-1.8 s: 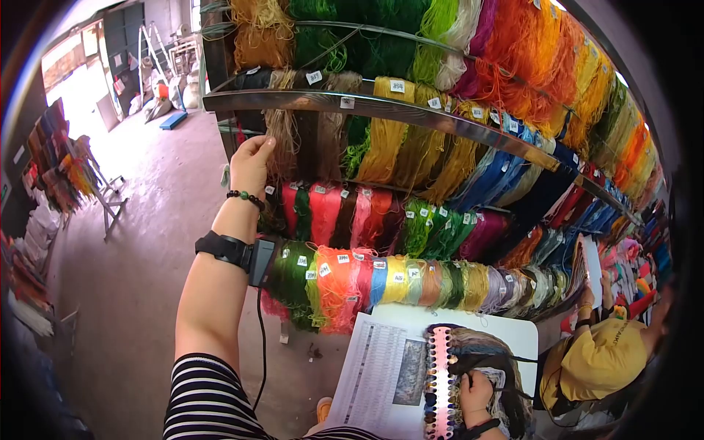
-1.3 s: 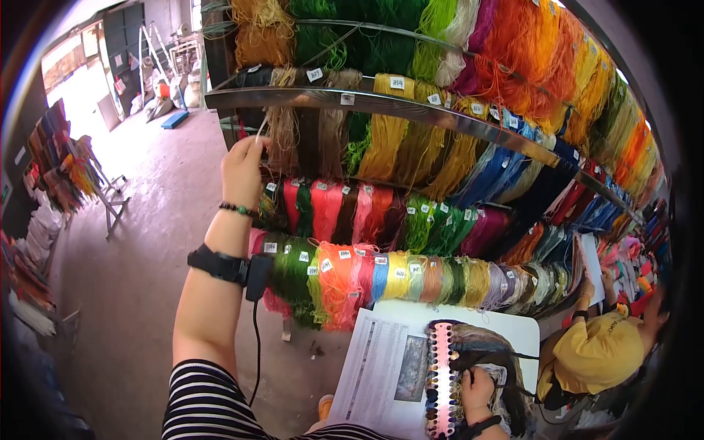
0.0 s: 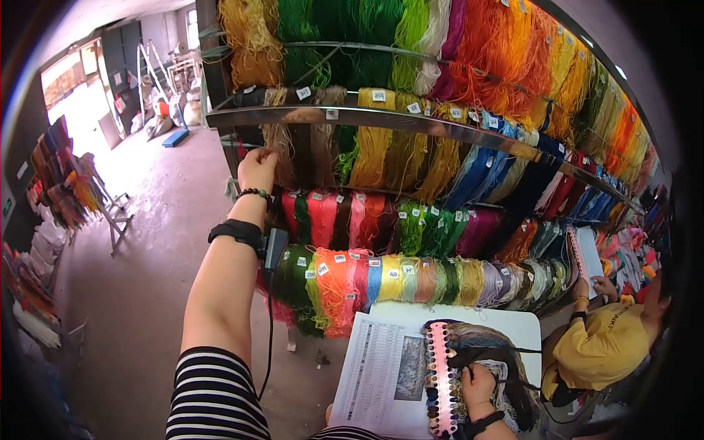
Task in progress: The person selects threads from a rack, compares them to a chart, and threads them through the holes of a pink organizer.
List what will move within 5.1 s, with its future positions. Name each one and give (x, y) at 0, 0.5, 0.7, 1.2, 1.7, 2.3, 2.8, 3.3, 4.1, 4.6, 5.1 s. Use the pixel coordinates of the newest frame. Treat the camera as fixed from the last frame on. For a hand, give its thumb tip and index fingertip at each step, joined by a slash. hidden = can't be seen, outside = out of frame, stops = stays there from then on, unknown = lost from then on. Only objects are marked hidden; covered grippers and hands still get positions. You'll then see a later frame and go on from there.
tan thread strands: hidden hidden hidden hidden hidden hidden hidden hidden (258, 152) (208, 298) outside
left hand: (275, 153)/(270, 151) (277, 154)/(276, 152) (273, 153)/(272, 152) (271, 155)/(275, 152) (265, 157)/(269, 153) (263, 151)/(262, 148) (271, 145)/(271, 145) (267, 150)/(267, 150) (256, 160)/(257, 164) (175, 318)/(176, 322) outside

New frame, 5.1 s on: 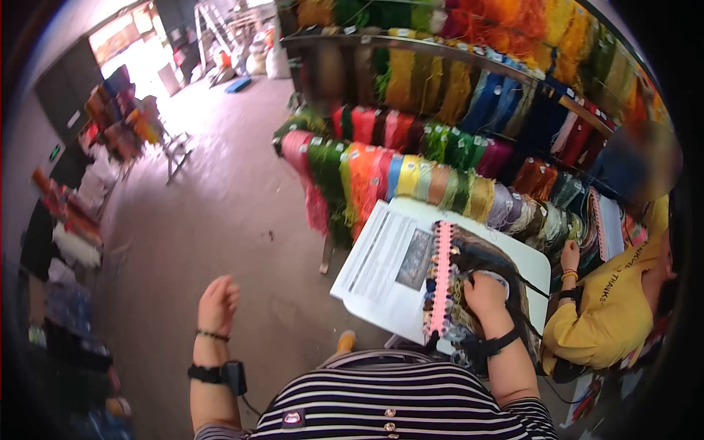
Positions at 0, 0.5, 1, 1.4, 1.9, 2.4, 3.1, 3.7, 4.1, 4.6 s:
tan thread strands: (230, 279) (372, 320) (430, 354) (479, 315) (548, 338) (421, 317) (513, 315) (456, 301) hidden hidden
left hand: (226, 281)/(230, 278) (375, 335)/(372, 290) (415, 321)/(422, 303) (370, 318)/(377, 324) (352, 327)/(352, 320) (409, 320)/(411, 328) (414, 301)/(418, 305) (416, 292)/(417, 297) (416, 297)/(418, 297) (424, 281)/(429, 271)
right hand: (470, 282)/(477, 279) (384, 325)/(381, 316) (414, 315)/(417, 330) (672, 260)/(650, 259) unknown

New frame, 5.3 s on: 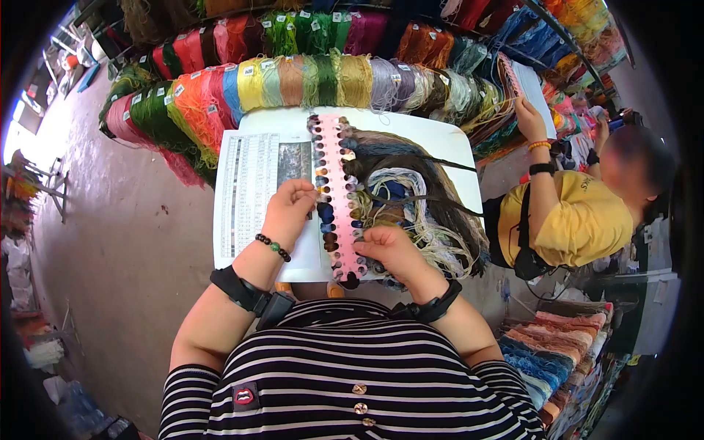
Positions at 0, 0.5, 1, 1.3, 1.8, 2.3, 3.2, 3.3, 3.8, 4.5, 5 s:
tan thread strands: hidden hidden hidden hidden hidden hidden hidden hidden hidden (348, 202) (331, 203)
left hand: (314, 197)/(315, 188) (321, 211)/(312, 195) (323, 210)/(316, 186) (323, 205)/(316, 173) (320, 204)/(313, 184) (323, 207)/(312, 177) (323, 209)/(315, 180) (322, 208)/(313, 179) (324, 211)/(314, 178) (317, 212)/(310, 186) (314, 212)/(308, 186)
right hand: (355, 248)/(366, 254) (337, 207)/(338, 207) (335, 197)/(337, 213) (337, 197)/(338, 211) (338, 193)/(338, 210) (336, 195)/(338, 211) (335, 204)/(341, 218) (336, 205)/(342, 216) (340, 206)/(343, 203) (343, 206)/(347, 206) (347, 187)/(343, 197)

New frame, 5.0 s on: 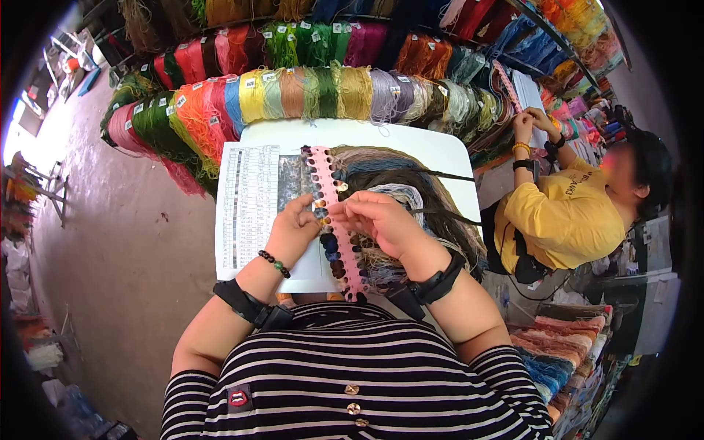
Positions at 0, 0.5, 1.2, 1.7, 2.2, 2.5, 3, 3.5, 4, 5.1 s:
tan thread strands: (332, 216) (328, 223) hidden hidden (332, 224) (330, 224) (309, 230) (303, 228) (315, 226) (291, 229)
left hand: (315, 224)/(309, 198) (319, 223)/(312, 199) (331, 226)/(320, 197) (323, 227)/(316, 198) (328, 227)/(318, 199) (324, 229)/(315, 202) (291, 230)/(288, 211) (285, 223)/(286, 205) (300, 221)/(306, 199) (233, 224)/(244, 218)
right hand: (348, 201)/(344, 210) (337, 218)/(334, 231) (340, 225)/(340, 234) (341, 225)/(346, 241) (336, 223)/(346, 224) (335, 224)/(347, 224) (335, 221)/(344, 224) (341, 220)/(345, 222) (343, 220)/(344, 220) (351, 218)/(358, 226)

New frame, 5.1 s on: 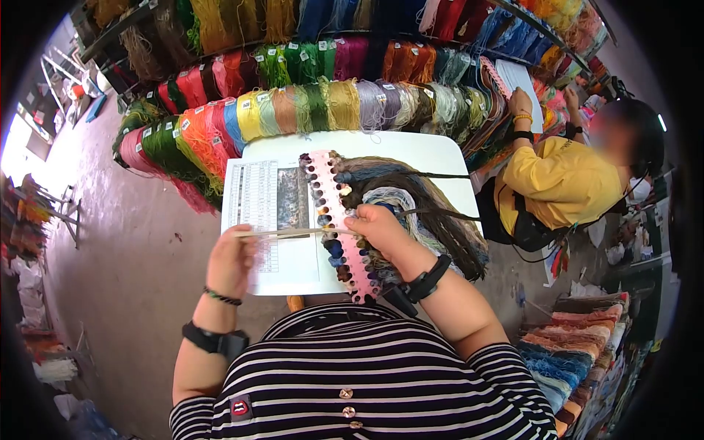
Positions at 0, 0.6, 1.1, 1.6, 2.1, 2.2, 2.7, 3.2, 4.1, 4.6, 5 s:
tan thread strands: (288, 233) (276, 283) (321, 269) stops
left hand: (235, 230)/(246, 224) (216, 333)/(220, 334) (222, 224)/(229, 214) (288, 180)/(293, 168) (277, 172)/(277, 163) (277, 178)/(277, 166) (316, 210)/(314, 219) (313, 203)/(314, 209) (329, 240)/(329, 248) (328, 236)/(329, 249) (328, 232)/(324, 251)
right hand: (344, 220)/(352, 228) (344, 217)/(357, 224) (342, 223)/(360, 229) (342, 227)/(356, 233) (343, 226)/(355, 233) (344, 227)/(357, 232) (337, 216)/(346, 220) (352, 236)/(352, 236) (358, 235)/(350, 233) stops

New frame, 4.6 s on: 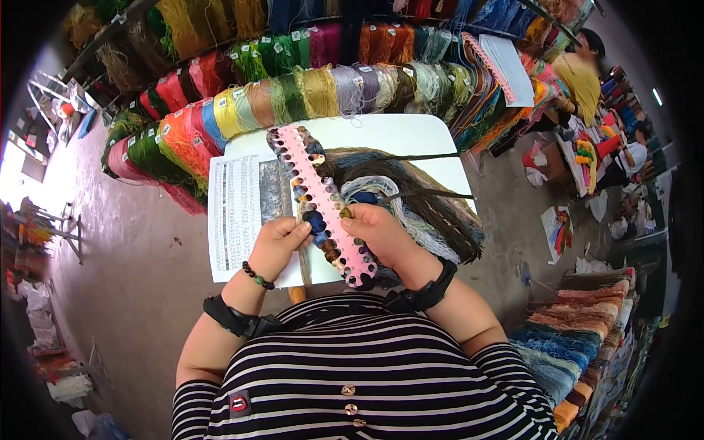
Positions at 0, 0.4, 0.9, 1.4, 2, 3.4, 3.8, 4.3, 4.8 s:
left hand: (307, 225)/(310, 238) (307, 220)/(305, 240) (303, 223)/(299, 224) (315, 238)/(318, 239) (312, 240)/(312, 238) (293, 206)/(293, 204) (300, 217)/(307, 226) (316, 243)/(318, 239) (311, 234)/(312, 244)
right hand: (342, 222)/(334, 225) (342, 222)/(332, 226) (342, 224)/(332, 226) (339, 223)/(337, 216) (344, 223)/(343, 217) (348, 233)/(345, 224) (347, 219)/(346, 212) stops

